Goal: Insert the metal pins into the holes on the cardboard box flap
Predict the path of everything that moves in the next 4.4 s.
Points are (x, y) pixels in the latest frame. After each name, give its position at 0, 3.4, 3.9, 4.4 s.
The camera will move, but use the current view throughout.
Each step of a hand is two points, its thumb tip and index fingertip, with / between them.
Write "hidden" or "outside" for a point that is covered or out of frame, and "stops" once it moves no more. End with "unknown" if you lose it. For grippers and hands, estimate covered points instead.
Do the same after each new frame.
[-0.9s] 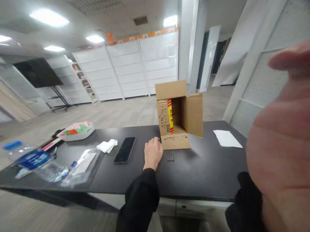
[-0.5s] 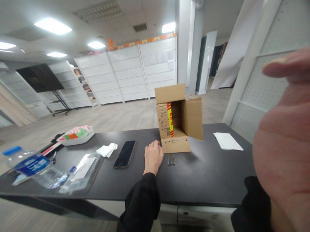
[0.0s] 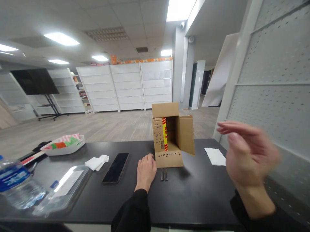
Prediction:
flat white paper tissue: (217, 157) hidden hidden (212, 184)

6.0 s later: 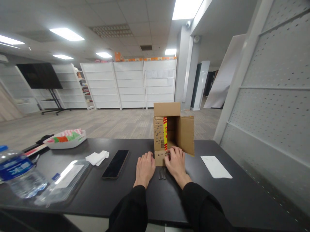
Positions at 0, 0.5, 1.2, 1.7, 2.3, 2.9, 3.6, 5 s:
thin metal pin: hidden hidden (166, 151) (166, 151) (169, 176) (166, 174) (165, 174) hidden
right hand: (169, 156)/(167, 153) (169, 156)/(168, 155) (169, 153)/(168, 153) (169, 154)/(166, 153) (171, 176)/(170, 179) (168, 181)/(165, 183) (168, 179)/(163, 179) (161, 180)/(156, 176)

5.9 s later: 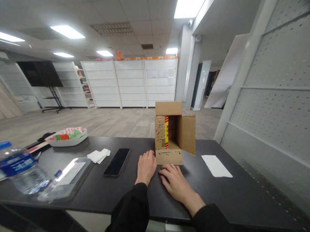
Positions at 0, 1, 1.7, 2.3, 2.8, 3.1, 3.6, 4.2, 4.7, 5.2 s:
thin metal pin: hidden hidden hidden hidden hidden hidden hidden (168, 149) (167, 152) (171, 168)
right hand: (163, 176)/(158, 175) (171, 153)/(169, 152) (171, 153)/(171, 153) (171, 154)/(171, 153) (172, 153)/(170, 152) (172, 153)/(170, 153) (171, 153)/(170, 153) (170, 150)/(170, 151) (169, 153)/(169, 151) (173, 168)/(174, 171)

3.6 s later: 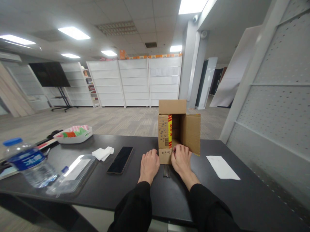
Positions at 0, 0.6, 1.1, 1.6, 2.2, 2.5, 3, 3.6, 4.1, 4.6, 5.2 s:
thin metal pin: hidden (171, 148) (170, 151) (175, 168) (171, 172) stops
right hand: (175, 152)/(174, 152) (173, 149)/(173, 150) (173, 152)/(173, 150) (176, 168)/(177, 170) (175, 177)/(172, 180) (173, 178)/(170, 180) (172, 178)/(168, 179) (172, 177)/(168, 178) (176, 163)/(174, 164) (177, 152)/(176, 152) (177, 152)/(176, 153)

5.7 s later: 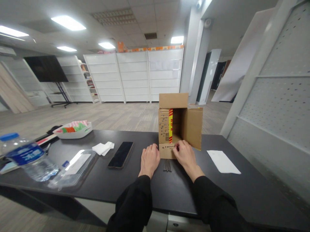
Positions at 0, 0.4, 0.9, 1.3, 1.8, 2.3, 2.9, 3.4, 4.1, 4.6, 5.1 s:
thin metal pin: hidden hidden (173, 147) (173, 148) (176, 145) (176, 157) (172, 167) stops
right hand: (177, 147)/(176, 148) (177, 146)/(177, 148) (177, 146)/(176, 148) (176, 147)/(175, 147) (179, 144)/(177, 144) (179, 159)/(177, 159) (175, 171)/(171, 173) (174, 172)/(169, 174) (173, 171)/(169, 172) (178, 158)/(175, 157) (180, 148)/(179, 146)

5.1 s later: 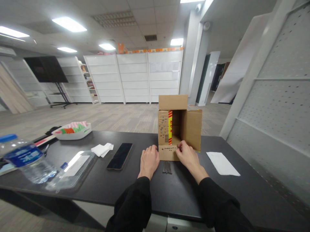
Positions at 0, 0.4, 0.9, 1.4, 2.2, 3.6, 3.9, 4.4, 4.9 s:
thin metal pin: hidden hidden hidden (176, 149) hidden (176, 148) (176, 166) (172, 170) (171, 168)
right hand: (179, 149)/(179, 148) (178, 149)/(178, 148) (178, 149)/(179, 149) (178, 148)/(179, 148) (176, 147)/(178, 146) (179, 150)/(178, 149) (179, 169)/(177, 171) (175, 174)/(172, 178) (174, 173)/(170, 176)

